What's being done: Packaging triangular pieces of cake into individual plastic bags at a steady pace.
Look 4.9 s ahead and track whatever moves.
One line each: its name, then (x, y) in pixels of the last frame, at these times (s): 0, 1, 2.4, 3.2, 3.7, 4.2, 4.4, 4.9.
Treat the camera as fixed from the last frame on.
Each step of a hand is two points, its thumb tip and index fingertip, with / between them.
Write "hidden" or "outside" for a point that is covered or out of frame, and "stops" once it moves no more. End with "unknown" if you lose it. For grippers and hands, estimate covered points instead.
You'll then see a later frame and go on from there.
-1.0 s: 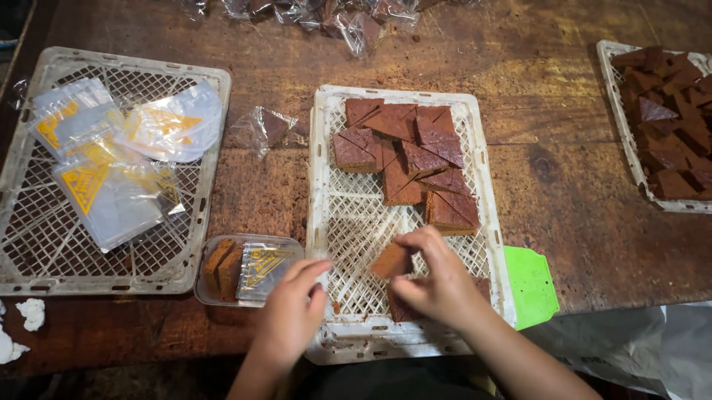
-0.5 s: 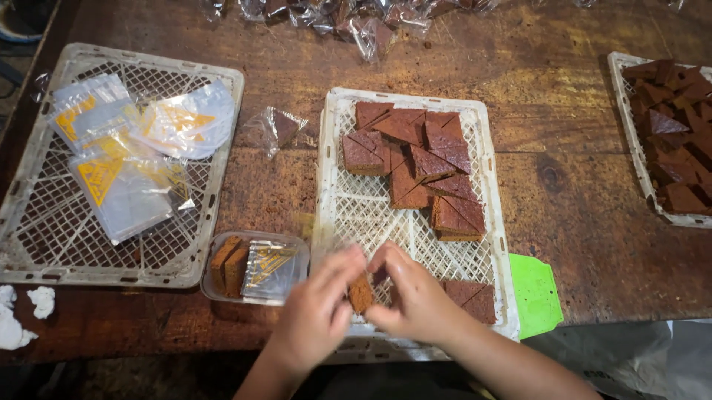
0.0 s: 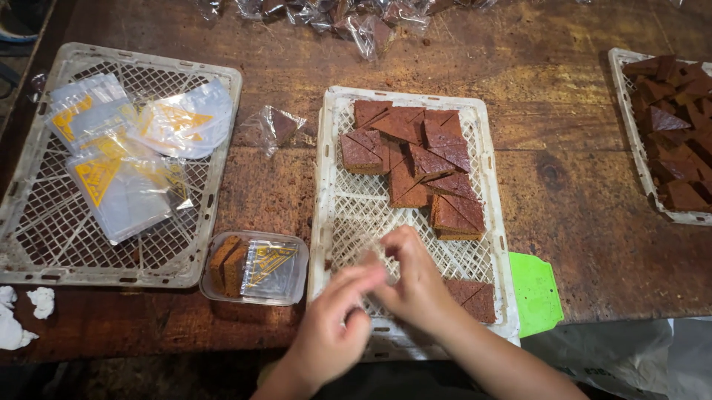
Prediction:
triangular brown cake piece: hidden (440, 294) (337, 282) hidden hidden hidden hidden hidden
triangular brown cake piece: (481, 306) (481, 306) (481, 306) (481, 306) (400, 266) (342, 271) (333, 269) (338, 247)
left hand: (354, 310)/(383, 276) (332, 291)/(343, 253) (322, 296)/(334, 252) (274, 261)/(281, 249) (298, 277)/(292, 282) (306, 278)/(318, 249) (304, 264)/(303, 262) (316, 277)/(311, 275)
right hand: (367, 267)/(380, 252) (378, 312)/(358, 282) (381, 304)/(350, 286) (501, 288)/(513, 313) (401, 281)/(401, 269) (359, 290)/(353, 278) (362, 286)/(352, 265) (378, 271)/(360, 248)

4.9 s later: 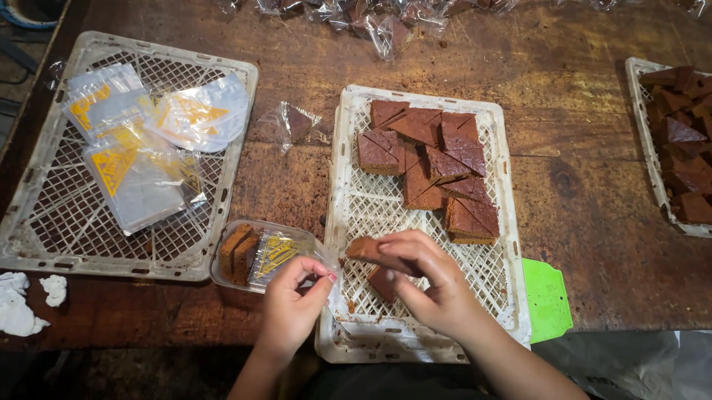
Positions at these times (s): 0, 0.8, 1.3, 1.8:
triangular brown cake piece: (373, 251) (423, 48) hidden hidden
triangular brown cake piece: (382, 284) (382, 284) (394, 287) (428, 296)
clear plastic bag: (325, 264) (413, 68) hidden hidden
left hand: (331, 278)/(326, 276) (304, 286)/(310, 280) (306, 283)/(325, 268) (336, 274)/(338, 262)
right hand: (397, 275)/(381, 251) (451, 234)/(457, 197) (399, 299)/(396, 289) (441, 280)/(404, 274)

